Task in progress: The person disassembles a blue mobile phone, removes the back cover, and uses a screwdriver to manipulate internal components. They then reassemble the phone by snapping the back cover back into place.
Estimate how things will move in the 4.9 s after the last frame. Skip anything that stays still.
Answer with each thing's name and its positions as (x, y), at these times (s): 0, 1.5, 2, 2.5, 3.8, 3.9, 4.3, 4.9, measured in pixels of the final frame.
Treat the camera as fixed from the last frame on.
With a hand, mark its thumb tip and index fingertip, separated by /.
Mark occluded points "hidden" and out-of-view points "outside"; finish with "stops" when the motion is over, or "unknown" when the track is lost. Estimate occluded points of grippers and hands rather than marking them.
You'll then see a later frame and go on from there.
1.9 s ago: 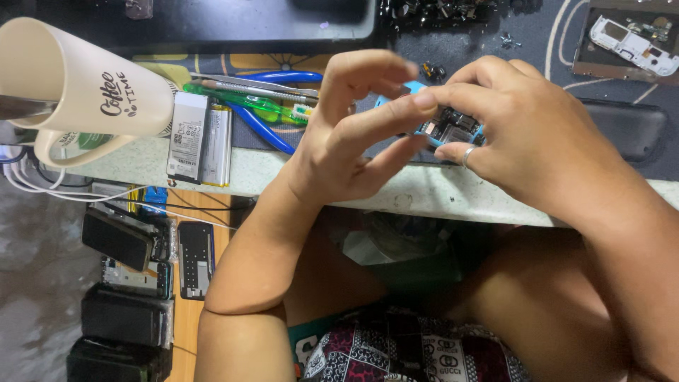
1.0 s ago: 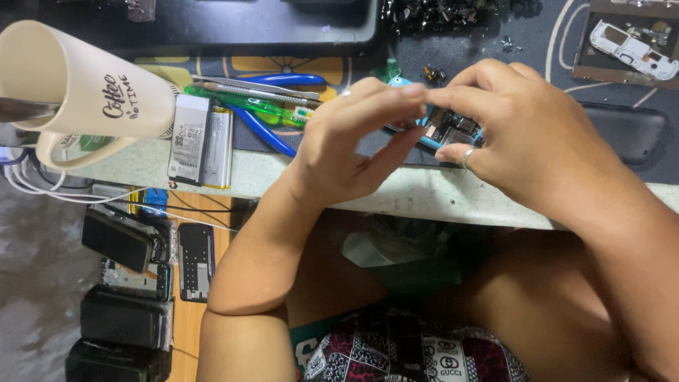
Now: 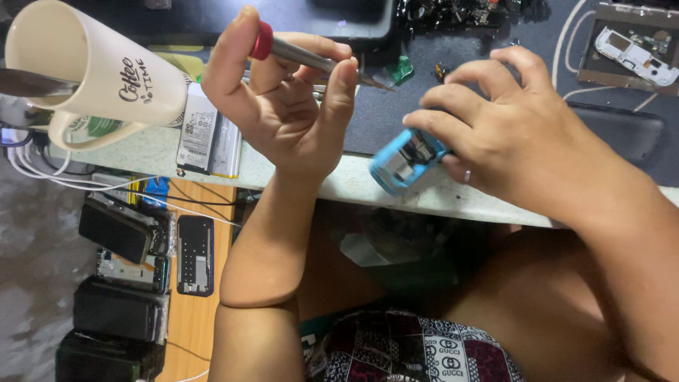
blue and black keypad phone: (424, 146) (432, 133) (433, 132) (434, 132) stops
red-capped precision screwdriver: (318, 62) (367, 85) (374, 71) (374, 70) (380, 74) (377, 76) (367, 95) (380, 103)
left hand: (353, 66)/(246, 26) (383, 80)/(356, 46) (389, 80)/(364, 26) (389, 74)/(360, 27) (393, 90)/(373, 34) (391, 87)/(366, 42) (385, 94)/(351, 53) (393, 108)/(375, 69)
right hand: (451, 156)/(416, 118) (448, 170)/(448, 108) (447, 170)/(445, 107) (448, 168)/(447, 107) (448, 169)/(447, 107) (447, 170)/(446, 107) (443, 167)/(452, 108) (446, 165)/(453, 108)

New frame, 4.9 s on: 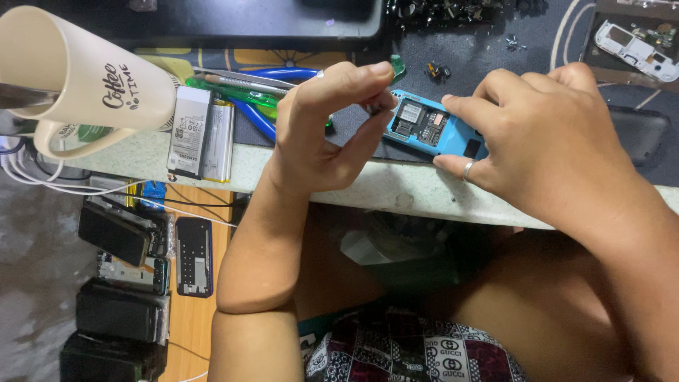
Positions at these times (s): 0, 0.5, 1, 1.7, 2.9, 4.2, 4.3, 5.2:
blue and black keypad phone: (438, 128) (438, 127) (439, 128) (439, 129) (442, 124) (440, 75) (432, 84) (448, 79)
red-capped precision screwdriver: (377, 103) (362, 101) (366, 104) (366, 104) (339, 51) (307, 60) stops
left hand: (391, 108)/(371, 68) (393, 116)/(356, 61) (387, 112)/(367, 72) (386, 112)/(371, 72) (319, 74)/(341, 26) (424, 125)/(412, 52) (414, 125)/(412, 59) (430, 127)/(419, 75)
right hand: (446, 165)/(453, 107) (448, 165)/(458, 104) (447, 167)/(457, 107) (448, 168)/(456, 106) (451, 163)/(462, 101) (509, 42)/(457, 62) (527, 26)/(464, 41) outside/(478, 23)

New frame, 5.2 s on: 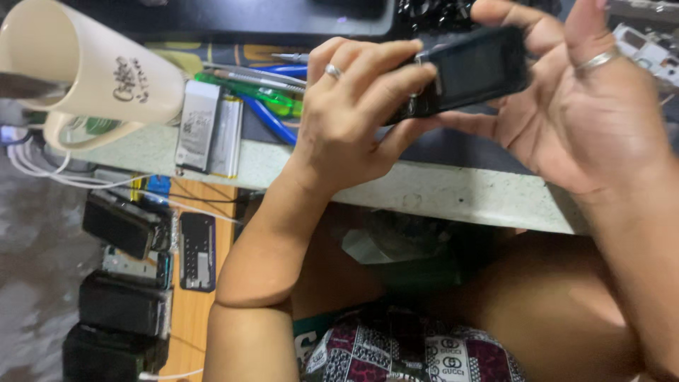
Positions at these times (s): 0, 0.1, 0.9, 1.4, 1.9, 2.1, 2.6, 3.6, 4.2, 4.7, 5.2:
blue and black keypad phone: (451, 76) (451, 66) (525, 33) (567, 14) (573, 8) (581, 7) (566, 19) (483, 69) (530, 43) (518, 54) (524, 42)
left hand: (432, 124)/(422, 72) (438, 126)/(424, 70) (473, 82)/(517, 18) (477, 91)/(529, 28) (468, 91)/(524, 28) (461, 100)/(529, 29) (470, 104)/(515, 32) (494, 42)/outside (494, 73)/(530, 19) (487, 72)/(527, 25) (497, 70)/(534, 21)
right hand: outside/(480, 22) (548, 24)/(488, 4) (552, 26)/outside outside (589, 8)/outside (586, 26)/outside (555, 38)/outside (472, 93)/outside (483, 86)/outside (476, 95)/outside (503, 85)/outside

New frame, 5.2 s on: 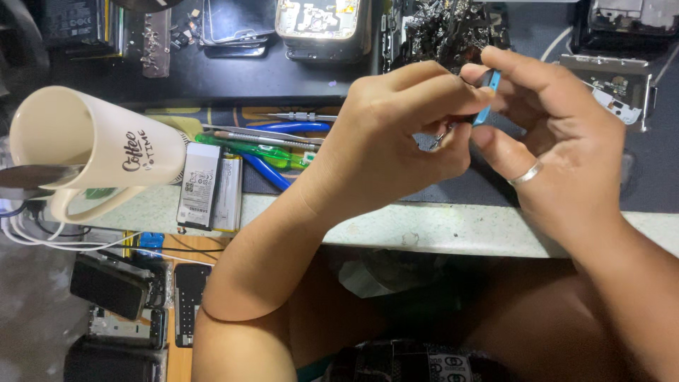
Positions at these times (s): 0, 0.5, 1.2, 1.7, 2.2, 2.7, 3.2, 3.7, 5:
blue and black keypad phone: (483, 104) (486, 118) (492, 116) (484, 104) (494, 100) (461, 91) (455, 99) (493, 84) (493, 89)
left hand: (464, 126)/(489, 92) (482, 127)/(494, 109) (478, 143)/(489, 111) (474, 153)/(486, 126) (491, 119)/(494, 104) (455, 79)/(464, 60) (442, 87)/(455, 65) (480, 110)/(497, 75) (458, 135)/(505, 48)
right hand: (470, 135)/(490, 56) (495, 132)/(499, 91) (479, 148)/(490, 89) (476, 144)/(489, 102) (484, 129)/(496, 88) (442, 129)/(492, 28) (437, 127)/(475, 34) (493, 112)/(506, 53) (481, 133)/(511, 36)

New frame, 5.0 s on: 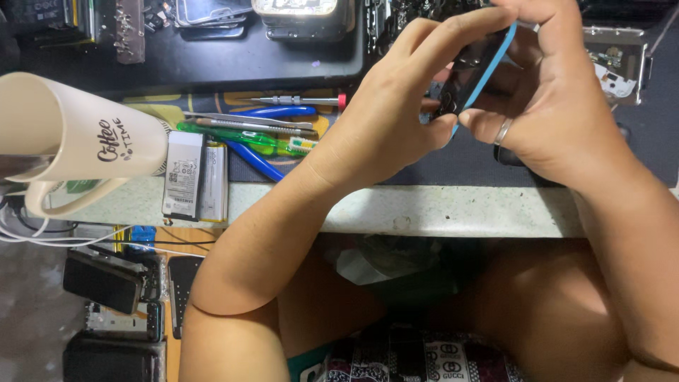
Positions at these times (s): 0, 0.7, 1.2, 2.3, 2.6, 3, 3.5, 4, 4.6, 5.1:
blue and black keypad phone: (477, 72) (492, 61) (509, 15) (509, 22) (515, 19) (525, 21) (541, 17) (530, 20) (541, 15) (542, 16)
left hand: (444, 122)/(488, 26) (430, 131)/(497, 31) (467, 100)/(485, 51) (452, 94)/(469, 58) (443, 95)/(476, 29) (449, 87)/(487, 30) (448, 117)/(483, 43) (439, 85)/(487, 33) (366, 93)/(373, 71) (211, 122)/(225, 114)
right hand: (467, 119)/(495, 14) (492, 103)/outside (518, 47)/outside (486, 79)/outside (484, 76)/outside (470, 84)/outside (468, 74)/(503, 4) (478, 84)/(508, 20) (506, 69)/(511, 15) (522, 60)/(508, 16)

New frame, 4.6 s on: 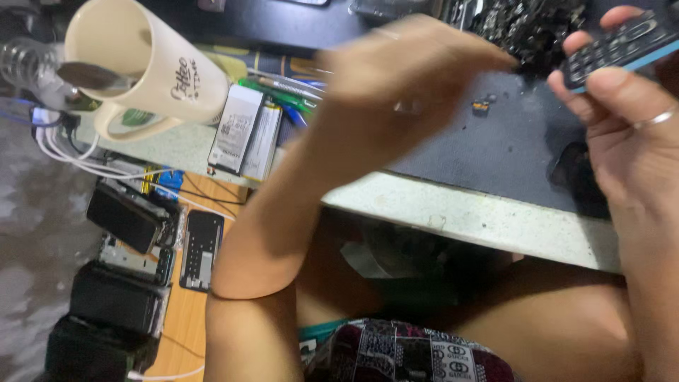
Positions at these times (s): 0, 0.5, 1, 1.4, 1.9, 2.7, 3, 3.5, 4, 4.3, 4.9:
blue and black keypad phone: (647, 37) (648, 38) (649, 43) (638, 41) (638, 37) (646, 33) (633, 36) (656, 30) outside outside outside
ribbed metal pry tool: (297, 91) (297, 91) (297, 91) (297, 91) (326, 92) (342, 81) (418, 128) (427, 53) (459, 111) (462, 117) (465, 147)
left hand: (462, 79)/(484, 55) (292, 85)/(308, 79) (316, 91)/(320, 90) (328, 91)/(327, 93) (297, 88)/(301, 85) (313, 86)/(321, 79) (436, 136)/(452, 116) (518, 87)/(524, 70) (556, 106)/(548, 76) (566, 109)/(547, 88) (573, 107)/(567, 93)
right hand: (595, 86)/(613, 33) (615, 79)/(609, 33) (607, 83)/(617, 40) (595, 84)/(627, 47) (592, 81)/(626, 40) (603, 72)/(631, 12) (604, 66)/(625, 16) (620, 65)/(641, 8) (635, 63)/(661, 6) (635, 60)/(659, 12) (620, 67)/outside

